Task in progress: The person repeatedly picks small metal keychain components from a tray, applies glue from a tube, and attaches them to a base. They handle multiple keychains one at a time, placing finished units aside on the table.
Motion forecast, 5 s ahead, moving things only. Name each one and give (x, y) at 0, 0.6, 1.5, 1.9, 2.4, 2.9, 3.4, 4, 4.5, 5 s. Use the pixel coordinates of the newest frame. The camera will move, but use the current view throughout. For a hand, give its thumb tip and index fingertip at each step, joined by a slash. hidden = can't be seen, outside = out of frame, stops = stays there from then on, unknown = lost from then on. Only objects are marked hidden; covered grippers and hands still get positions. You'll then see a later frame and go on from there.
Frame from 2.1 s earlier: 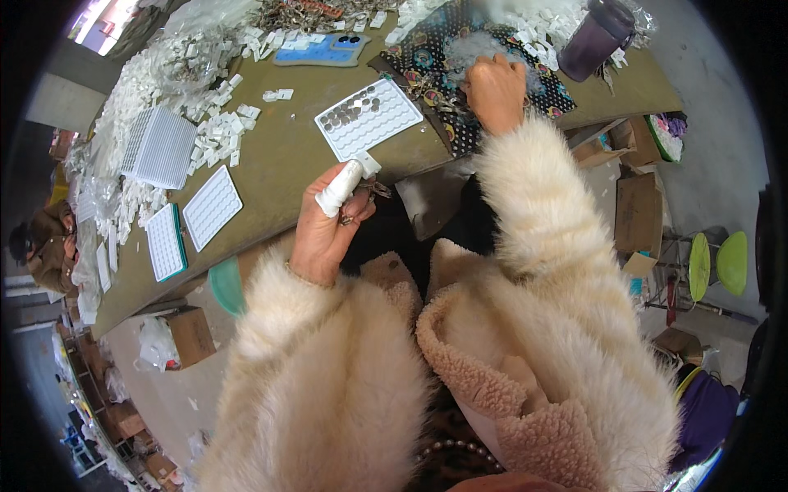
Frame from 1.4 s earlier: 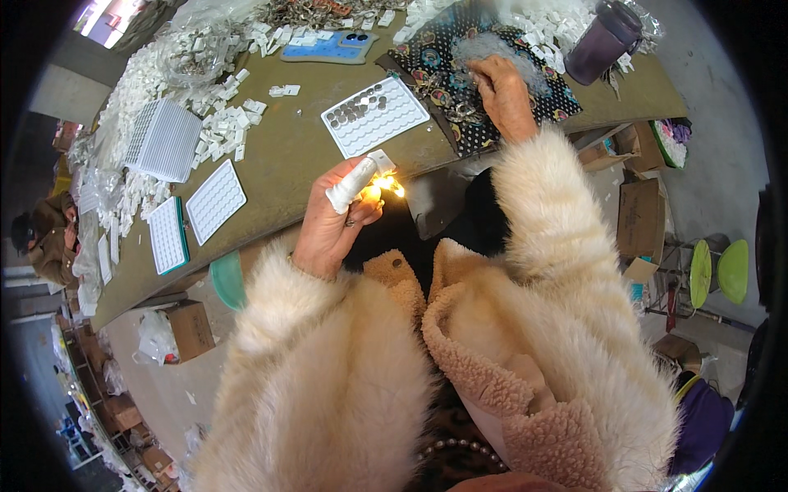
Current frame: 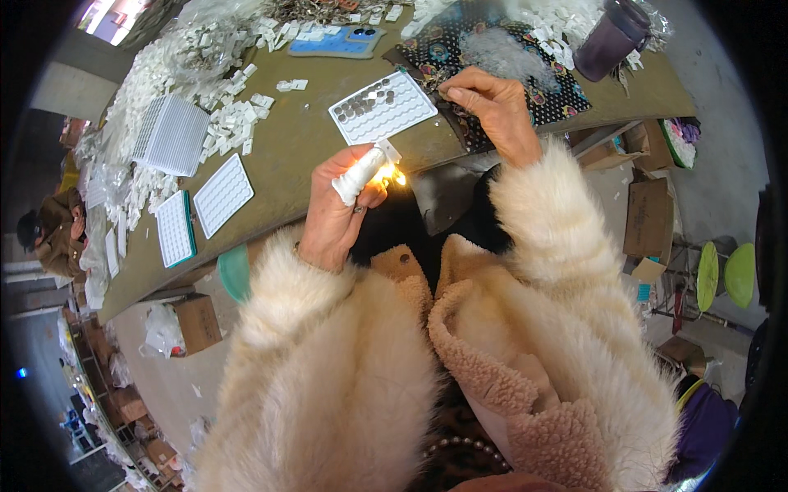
bunch of light-up keychains with white battery cases: (383, 173) (392, 150) (408, 147) (408, 148) (405, 165) (396, 181) (358, 160) hidden hidden hidden
left hand: (371, 157)/(385, 151) (385, 128)/(403, 122) (400, 122)/(418, 113) (399, 129)/(417, 124) (396, 133)/(414, 139) (391, 159)/(402, 155) (308, 132)/(356, 130) (278, 86)/(281, 72) (277, 101)/(277, 89) (359, 134)/(389, 90)
right hand: (450, 95)/(444, 90) (433, 101)/(432, 97) (437, 104)/(437, 99) (435, 117)/(437, 110) (430, 136)/(430, 132) (412, 154)/(418, 156) (494, 86)/(507, 83) (477, 91)/(482, 83) (488, 86)/(494, 78) (418, 115)/(406, 105)

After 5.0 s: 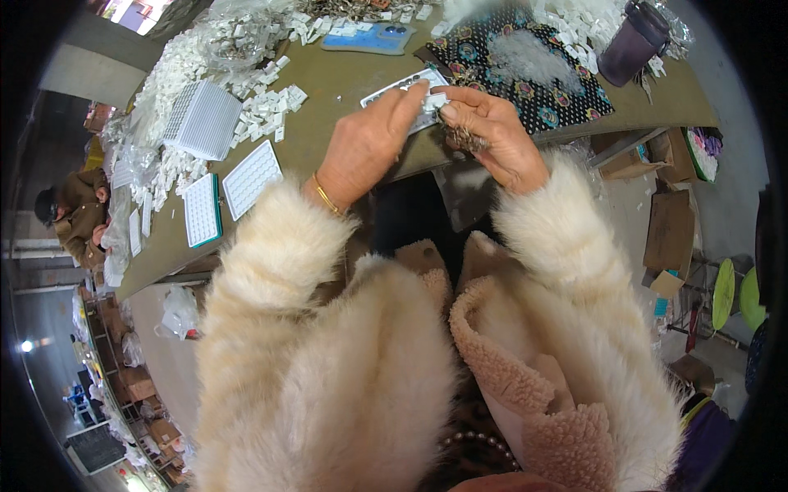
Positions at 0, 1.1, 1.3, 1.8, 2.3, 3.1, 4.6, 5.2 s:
metal keychain with green circuit board: (463, 135) (456, 171) (460, 174) (441, 173) (437, 180) (446, 140) (470, 141) (475, 134)
small white plastic battery case: (435, 101) (436, 127) (434, 127) (437, 128) (430, 134) (410, 116) (420, 128) (424, 129)
left hand: (390, 125)/(420, 85) (428, 135)/(435, 130) (426, 137)/(435, 132) (433, 141)/(434, 134) (434, 151)/(426, 140) (418, 130)/(420, 114) (422, 129)/(427, 125) (416, 127)/(426, 127)
right hand: (446, 110)/(435, 100) (446, 142)/(451, 130) (449, 143)/(452, 131) (450, 151)/(445, 136) (449, 149)/(445, 139) (472, 106)/(471, 85) (444, 146)/(447, 142) (453, 151)/(454, 142)

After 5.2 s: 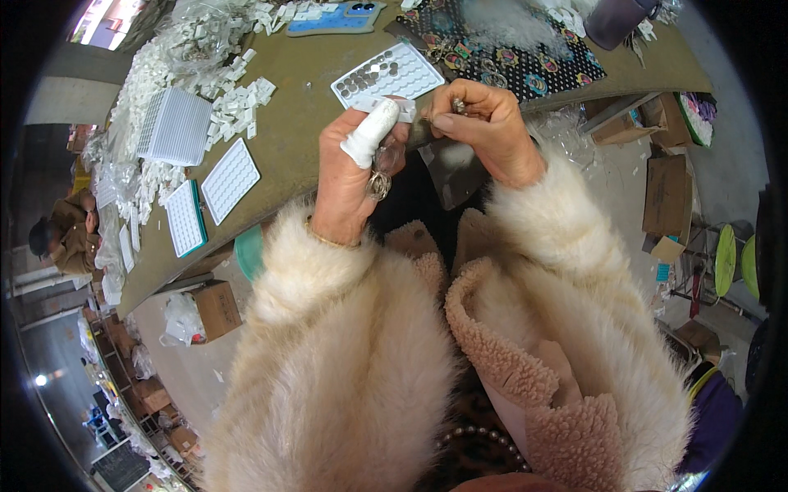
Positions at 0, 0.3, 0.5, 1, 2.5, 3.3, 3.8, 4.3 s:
bunch of light-up keychains with white battery cases: (383, 173) (393, 177) (389, 175) (399, 180) (361, 175) (355, 171) (360, 172) (367, 174)
metal keychain with green circuit board: (456, 108) (464, 118) (458, 113) (462, 105) (383, 128) hidden hidden hidden
small white plastic battery case: (398, 108) (398, 109) (400, 108) (398, 107) (363, 110) (354, 109) (360, 105) (369, 104)
left hand: (388, 108)/(401, 106) (400, 110)/(405, 105) (397, 109)/(404, 103) (406, 113)/(403, 96) (368, 119)/(379, 109) (352, 119)/(364, 108) (363, 116)/(376, 114) (372, 119)/(386, 114)
right hand: (432, 130)/(433, 119) (430, 126)/(431, 121) (431, 128)/(433, 123) (434, 108)/(437, 105) (400, 93)/(395, 81) (401, 75)/(394, 71) (394, 91)/(394, 80) (386, 107)/(384, 95)

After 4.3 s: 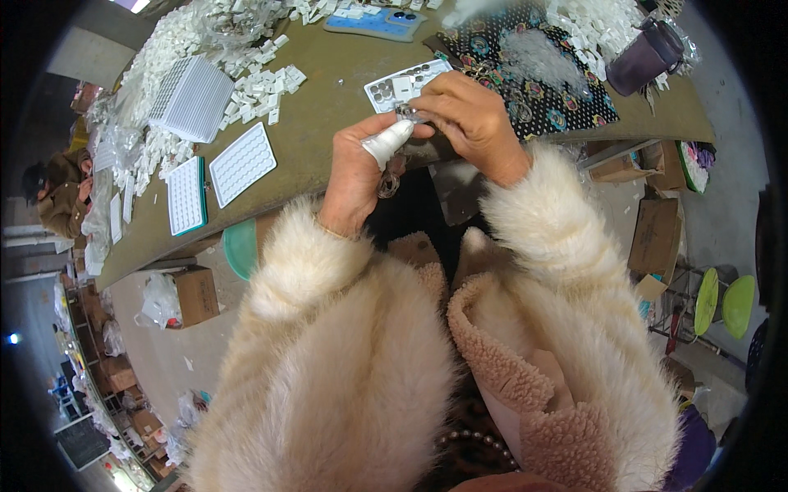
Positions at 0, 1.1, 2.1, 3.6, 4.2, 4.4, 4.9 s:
bunch of light-up keychains with white battery cases: (390, 180) (382, 181) hidden (376, 154) (387, 150) (400, 152) (405, 155)
metal keychain with green circuit board: hidden hidden hidden (400, 122) (425, 111) (455, 121) (449, 124)
small white plastic battery case: (405, 112) hidden hidden hidden (409, 97) (425, 105) (436, 106)
left hand: (405, 127)/(418, 124) (388, 129)/(401, 135) (414, 104)/(420, 111) (376, 83)/(397, 94) (398, 89)/(413, 109) (409, 100)/(428, 115) (420, 102)/(437, 115)
right hand: (422, 118)/(424, 106) (437, 72)/(434, 70) (425, 91)/(424, 82) (392, 103)/(379, 66) (479, 76)/(476, 63) (507, 75)/(504, 67) (514, 77)/(513, 71)

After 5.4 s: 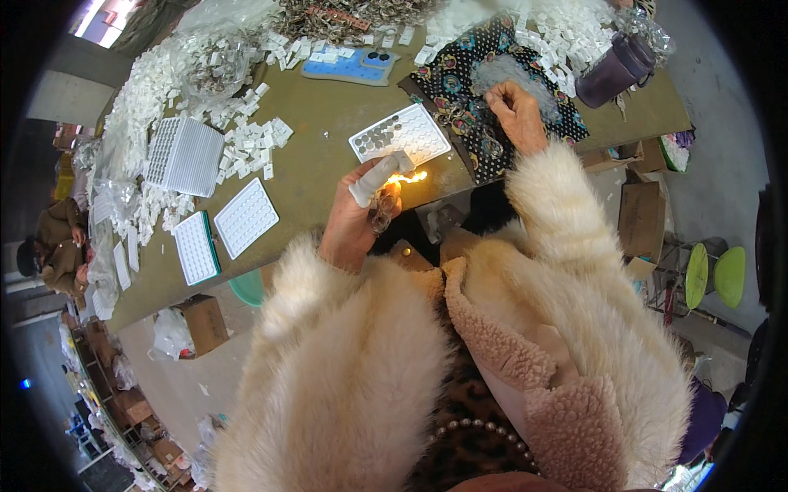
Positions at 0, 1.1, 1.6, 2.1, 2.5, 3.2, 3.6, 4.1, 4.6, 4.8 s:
bunch of light-up keychains with white battery cases: (384, 210) (398, 201) (393, 203) (388, 206) (389, 202) (393, 192) (405, 209) (388, 193) (396, 197) (390, 202)
metal keychain with green circuit board: (416, 177) (435, 176) (424, 141) (424, 157) (425, 173) (431, 157) (429, 154) (426, 151) hidden hidden
small white plastic battery case: (403, 161) (420, 153) (440, 160) (433, 139) (416, 141) (413, 133) (426, 137) (412, 137) (419, 144) (413, 151)
left hand: (384, 157)/(404, 168) (405, 154)/(419, 157) (439, 179)/(444, 147) (416, 149)/(416, 129) (404, 138)/(421, 151) (393, 133)/(415, 133) (421, 150)/(427, 129) (399, 136)/(420, 137) (402, 136)/(418, 151) (397, 143)/(412, 160)
right hand: (487, 95)/(490, 96) (475, 105)/(480, 108) (440, 144)/(435, 141) (438, 128)/(437, 120) (433, 139)/(434, 131) (440, 121)/(441, 117) (439, 126)/(444, 123) (436, 133)/(436, 126) (428, 142)/(426, 135) (423, 148)/(419, 140)

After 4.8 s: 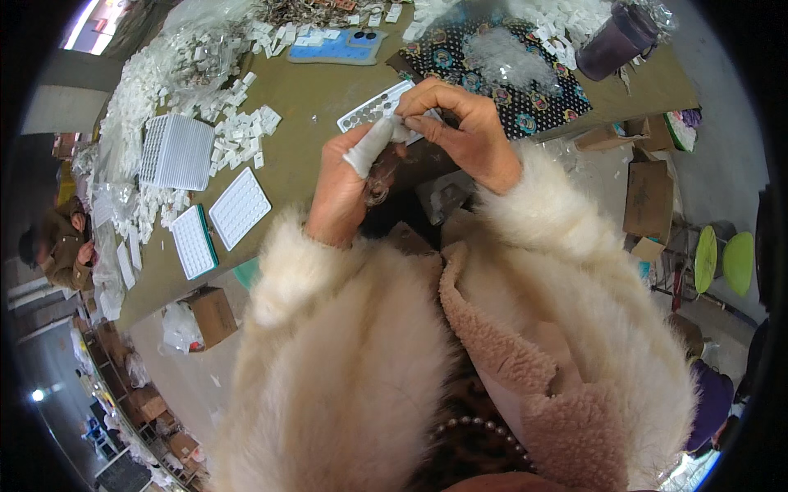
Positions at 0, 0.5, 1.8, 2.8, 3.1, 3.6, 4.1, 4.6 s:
metal keychain with rings: hidden hidden hidden (407, 169) (409, 131) (430, 155) (415, 137) (415, 129)
small white plastic battery case: hidden hidden hidden hidden hidden hidden (350, 85) (401, 111)
left hand: (383, 121)/(401, 138) (376, 131)/(394, 146) (361, 91)/(380, 68) (405, 175)/(412, 166) (399, 161)/(401, 151) (278, 115)/(281, 110) (337, 103)/(337, 83) (389, 127)/(396, 109)
right hand: (411, 125)/(406, 117) (406, 138)/(405, 130) (437, 108)/(432, 93) (412, 169)/(397, 158) (417, 131)/(404, 120) (414, 142)/(406, 129) (398, 136)/(391, 122) (409, 123)/(408, 110)

